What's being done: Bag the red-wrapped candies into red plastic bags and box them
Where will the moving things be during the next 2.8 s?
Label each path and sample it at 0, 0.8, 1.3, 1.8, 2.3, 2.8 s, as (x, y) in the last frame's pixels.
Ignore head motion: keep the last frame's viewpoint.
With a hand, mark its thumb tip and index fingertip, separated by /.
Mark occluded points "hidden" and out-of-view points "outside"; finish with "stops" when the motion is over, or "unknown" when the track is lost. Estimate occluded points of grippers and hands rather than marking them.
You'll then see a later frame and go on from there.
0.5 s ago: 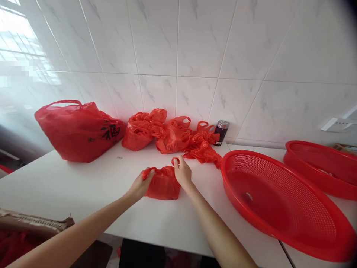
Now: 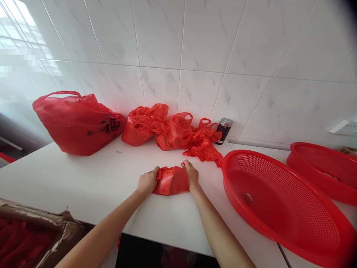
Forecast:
small red plastic bag of candies: (171, 182) (173, 181) (174, 182) (177, 181) (179, 183) (178, 188)
left hand: (154, 177)/(158, 175) (151, 182)/(155, 184) (155, 176)/(160, 174) (163, 178)/(170, 173) (168, 172)/(170, 177) (149, 179)/(155, 190)
right hand: (185, 165)/(183, 167) (195, 162)/(191, 161) (185, 167)/(188, 162) (184, 172)/(181, 167) (183, 170)/(184, 165) (198, 161)/(197, 162)

